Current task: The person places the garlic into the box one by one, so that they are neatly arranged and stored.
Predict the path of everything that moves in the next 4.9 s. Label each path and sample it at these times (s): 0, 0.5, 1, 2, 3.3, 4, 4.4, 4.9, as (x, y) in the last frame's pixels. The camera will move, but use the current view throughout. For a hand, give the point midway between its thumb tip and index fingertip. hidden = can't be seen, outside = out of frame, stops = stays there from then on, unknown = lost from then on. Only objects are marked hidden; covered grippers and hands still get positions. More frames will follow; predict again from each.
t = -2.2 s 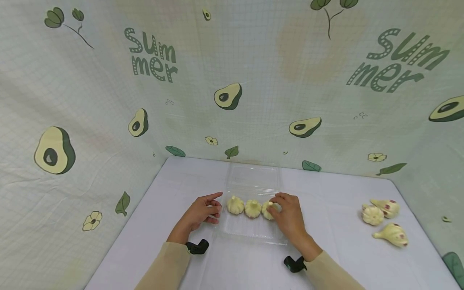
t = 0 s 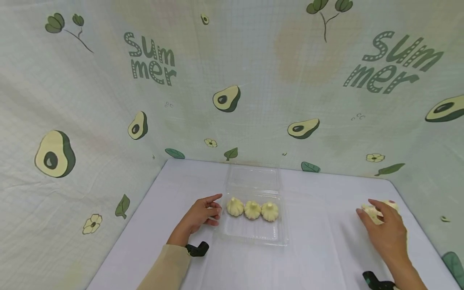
white garlic bulb with purple marks: (392, 235) (392, 235) (393, 235) (386, 232) (356, 212) (336, 206) (327, 205) (311, 198)
right hand: (371, 208) (397, 232) (394, 233) (393, 237) (364, 214) (346, 206) (335, 205) (319, 197)

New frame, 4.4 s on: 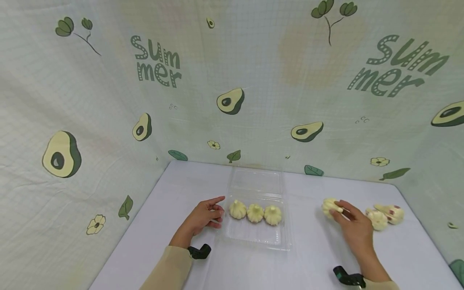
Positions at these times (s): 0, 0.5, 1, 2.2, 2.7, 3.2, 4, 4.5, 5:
white garlic bulb with purple marks: (331, 209) (315, 202) (296, 201) (256, 217) (242, 226) (238, 228) stops
right hand: (339, 209) (323, 200) (303, 200) (259, 217) (244, 224) (239, 228) (235, 232) (235, 225) (248, 213)

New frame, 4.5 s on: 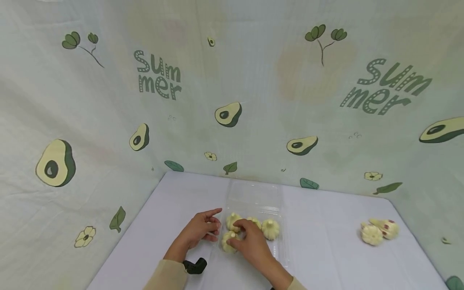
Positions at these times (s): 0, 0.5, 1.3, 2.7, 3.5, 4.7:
white garlic bulb: (372, 234) (372, 234) hidden (371, 230) (367, 226) (350, 218)
right hand: (231, 237) (244, 225) (367, 209) (376, 225) (371, 227) (353, 221)

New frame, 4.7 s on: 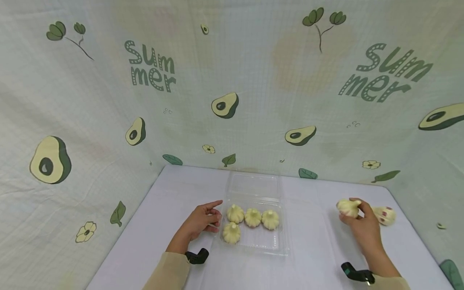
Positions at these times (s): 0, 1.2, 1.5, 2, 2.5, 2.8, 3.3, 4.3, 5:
white garlic bulb: (348, 209) (330, 204) (324, 205) (312, 205) (298, 205) (290, 206) (281, 209) (265, 218) (254, 232)
right hand: (352, 211) (337, 202) (331, 204) (321, 203) (306, 204) (297, 206) (286, 208) (267, 219) (254, 234)

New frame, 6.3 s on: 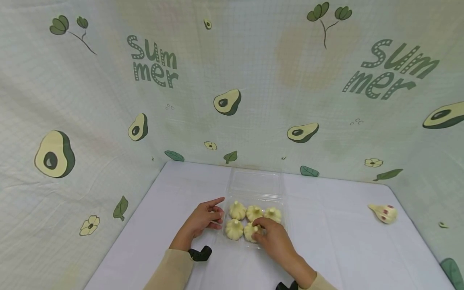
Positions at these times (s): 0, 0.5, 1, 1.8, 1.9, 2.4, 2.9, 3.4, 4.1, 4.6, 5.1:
right hand: (254, 235) (254, 234) (255, 231) (260, 227) (261, 226) (271, 220) (283, 211) (305, 203) (342, 195) (367, 195) (389, 200)

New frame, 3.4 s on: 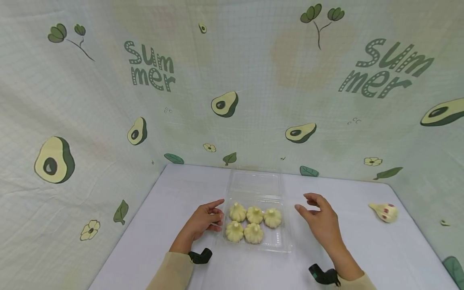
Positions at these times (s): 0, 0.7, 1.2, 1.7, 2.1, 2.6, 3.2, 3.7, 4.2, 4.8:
white garlic bulb with purple marks: (386, 212) (386, 212) (386, 212) (386, 212) (386, 212) (386, 210) (382, 207) (378, 205) (373, 202) (357, 198)
right hand: (304, 203) (341, 194) (366, 194) (389, 199) (398, 206) (394, 209) (389, 209) (385, 204) (381, 202) (369, 198)

